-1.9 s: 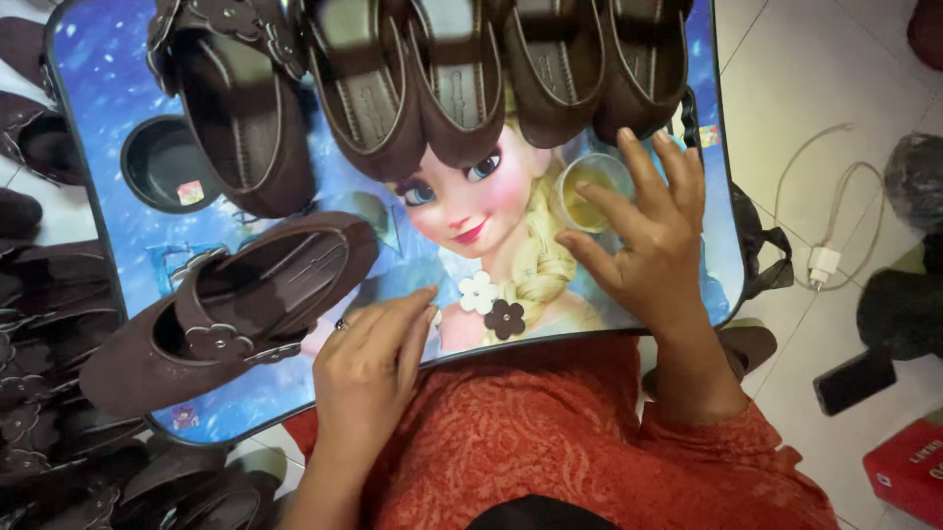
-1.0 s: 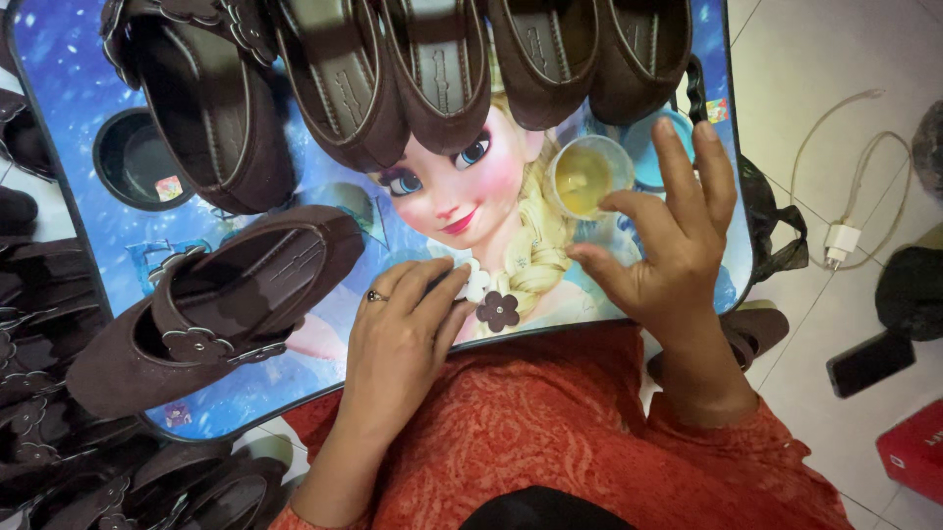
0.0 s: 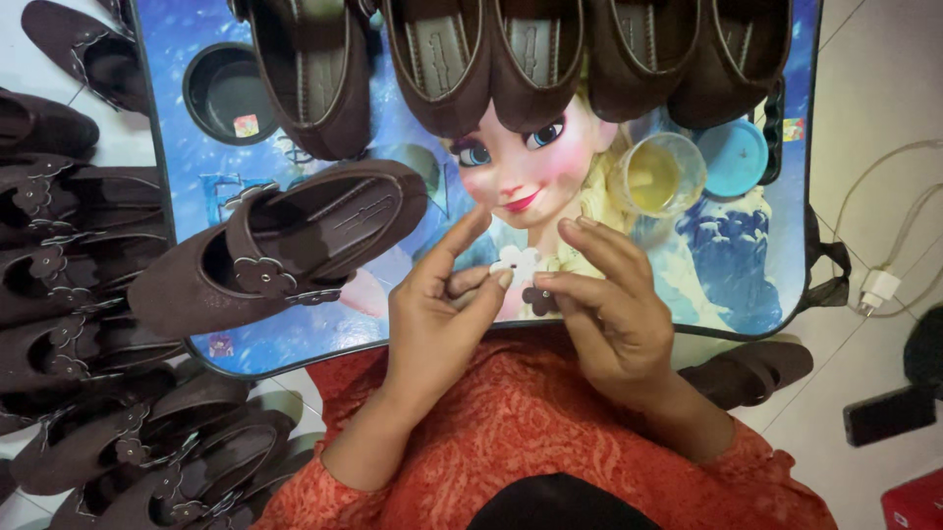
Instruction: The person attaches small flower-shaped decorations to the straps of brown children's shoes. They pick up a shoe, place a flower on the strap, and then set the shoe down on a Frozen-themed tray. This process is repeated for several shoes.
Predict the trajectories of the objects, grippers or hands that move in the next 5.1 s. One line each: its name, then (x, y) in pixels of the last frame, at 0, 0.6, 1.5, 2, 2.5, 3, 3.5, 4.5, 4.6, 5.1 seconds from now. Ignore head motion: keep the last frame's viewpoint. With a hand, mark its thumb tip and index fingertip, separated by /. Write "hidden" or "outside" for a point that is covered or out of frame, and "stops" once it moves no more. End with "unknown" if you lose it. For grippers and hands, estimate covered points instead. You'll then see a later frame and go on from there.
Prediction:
brown shoe with flowers on its strap: (277, 247) (277, 247) (277, 247) (277, 247) (277, 247) (284, 242) (285, 290) (285, 285) (287, 285) (294, 280)
brown flower decoration with white back: (516, 266) (502, 278) (491, 287) (487, 311) (399, 318) (217, 248) (263, 316) (246, 342) (249, 342) (254, 331)
left hand: (502, 278)/(476, 212) (472, 289)/(438, 214) (461, 289)/(425, 215) (454, 311)/(427, 227) (322, 362)/(339, 314) (125, 226)/(107, 175) (163, 338)/(136, 254) (198, 344)/(122, 255) (208, 343)/(131, 257) (255, 349)/(145, 251)
right hand: (558, 293)/(544, 277) (527, 293)/(501, 284) (511, 308)/(484, 297) (521, 296)/(519, 261) (437, 309)/(409, 216) (236, 228)/(165, 104) (283, 292)/(232, 184) (278, 317)/(233, 225) (277, 317)/(230, 229) (290, 330)/(246, 227)

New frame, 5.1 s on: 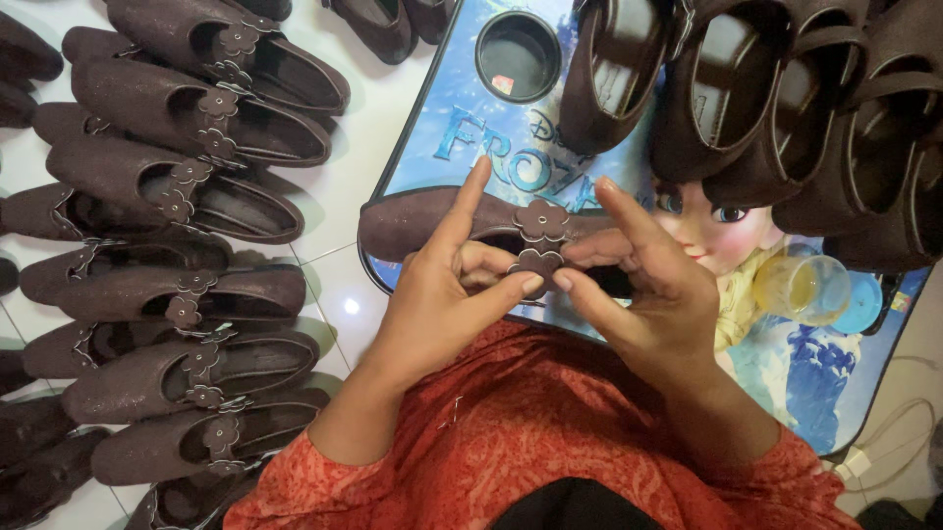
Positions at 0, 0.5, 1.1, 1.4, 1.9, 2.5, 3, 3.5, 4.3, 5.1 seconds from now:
brown shoe with flowers on its strap: (498, 241) (499, 239) (504, 233) (509, 228) (510, 238) (508, 238) (522, 244) (518, 242) stops
brown flower decoration with white back: (538, 268) (537, 264) (535, 258) (542, 256) (541, 277) (541, 278) (551, 292) (529, 269) stops
left hand: (529, 284)/(474, 162) (535, 281)/(481, 159) (530, 271)/(484, 152) (540, 265)/(508, 147) (537, 283)/(501, 166) (535, 281)/(507, 172) (556, 227)/(534, 142) (533, 207)/(479, 114) (520, 267)/(478, 164) (512, 268)/(476, 174)
right hand: (563, 281)/(605, 185) (563, 268)/(603, 180) (561, 267)/(602, 186) (560, 274)/(620, 200) (586, 261)/(624, 203) (582, 262)/(630, 184) (626, 268)/(710, 192) (574, 255)/(594, 196) (576, 258)/(571, 203) (518, 299)/(583, 210)

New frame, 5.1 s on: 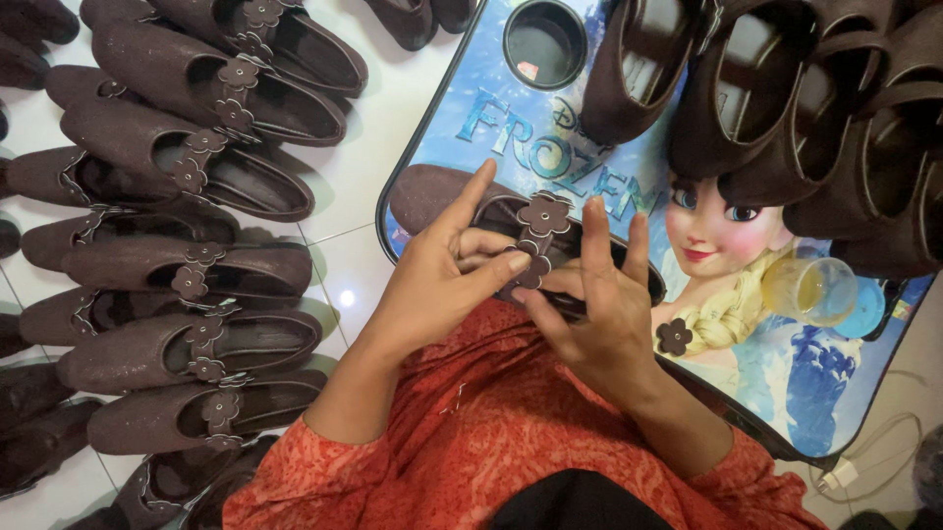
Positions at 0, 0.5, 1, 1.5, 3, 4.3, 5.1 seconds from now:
brown shoe with flowers on its strap: (519, 238) (519, 240) (516, 249) (522, 245) outside outside outside
left hand: (517, 262)/(486, 170) (529, 269)/(496, 170) (529, 277)/(502, 173) (520, 264)/(494, 173) outside outside outside
right hand: (521, 294)/(590, 208) (506, 300)/(595, 215) (566, 268)/(561, 228) (540, 264)/(531, 217) (747, 287)/outside (754, 333)/outside (753, 325)/outside

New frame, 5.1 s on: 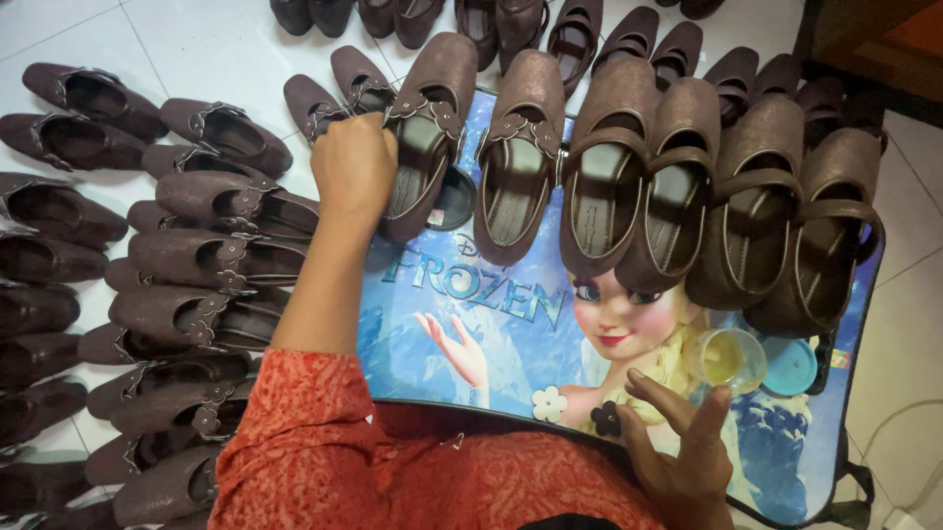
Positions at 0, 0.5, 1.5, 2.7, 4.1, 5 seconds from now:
brown strap shoe: (606, 168) (606, 168) (606, 168) (606, 168) (584, 163) (426, 344)
left hand: (385, 125)/(379, 137) (472, 162)/(435, 165) (472, 142)/(441, 157) (491, 166)/(494, 142) (617, 280)/(610, 248) (309, 438)/(341, 407)
right hand: (623, 411)/(735, 387) (638, 412)/(753, 395) (671, 419)/(799, 401) (722, 405)/(875, 405) (685, 395)/(815, 374) (579, 446)/(553, 425)

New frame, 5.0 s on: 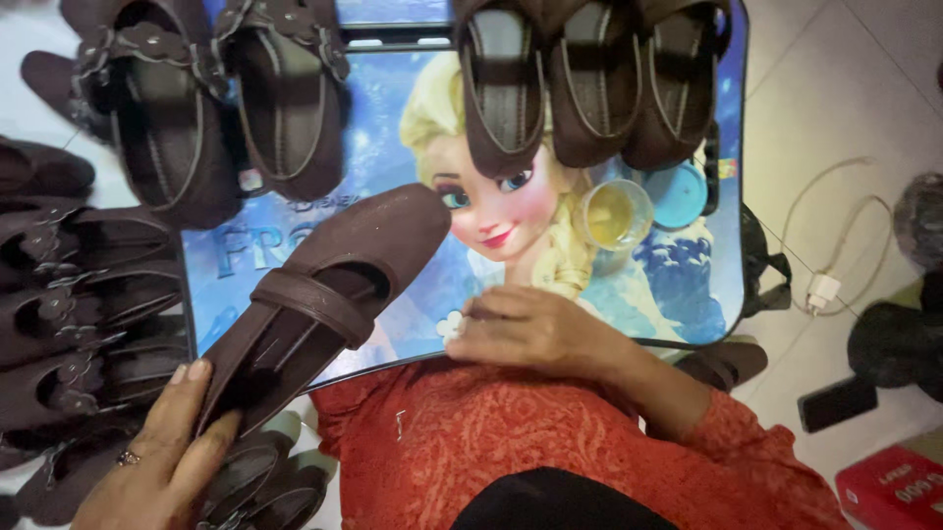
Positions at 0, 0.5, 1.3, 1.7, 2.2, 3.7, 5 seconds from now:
brown strap shoe: (317, 306) (343, 278) (340, 254) stops
brown flower decoration with white back: (525, 305) (524, 305) (537, 268) (516, 245) (516, 245) (516, 273) (479, 311)
left hand: (209, 457)/(232, 412) (260, 385)/(256, 358) (539, 281)/(544, 260) (523, 254)/(525, 233) (516, 257)/(514, 220) (495, 284)/(489, 223) (439, 310)/(447, 265)
right hand: (489, 348)/(453, 340) (527, 333)/(522, 280) (589, 290)/(643, 218) (570, 258)/(610, 212) (585, 262)/(627, 216) (544, 298)/(525, 284) (507, 307)/(528, 245)

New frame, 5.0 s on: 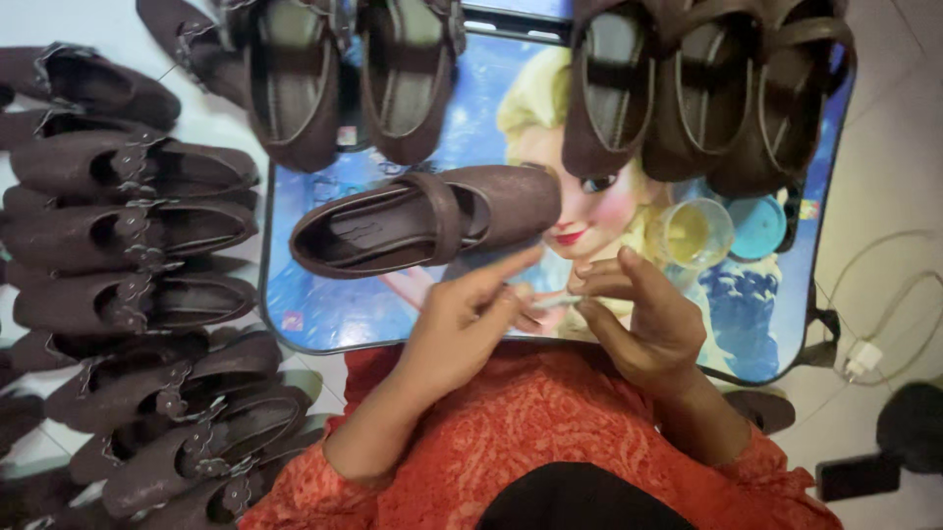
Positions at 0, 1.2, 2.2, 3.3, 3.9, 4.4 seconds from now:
brown strap shoe: (424, 221) (460, 228) (459, 224) (462, 228) (464, 230) (475, 235)
brown flower decoration with white back: (557, 300) (465, 253) (460, 243) (468, 245) (472, 250) (483, 271)
left hand: (517, 293)/(530, 252) (478, 295)/(453, 243) (462, 245)/(446, 244) (479, 250)/(445, 256) (484, 257)/(456, 263) (428, 241)/(437, 204)
right hand: (583, 303)/(629, 242) (492, 261)/(503, 184) (482, 252)/(495, 179) (520, 260)/(540, 181) (526, 267)/(550, 190) (545, 280)/(569, 208)

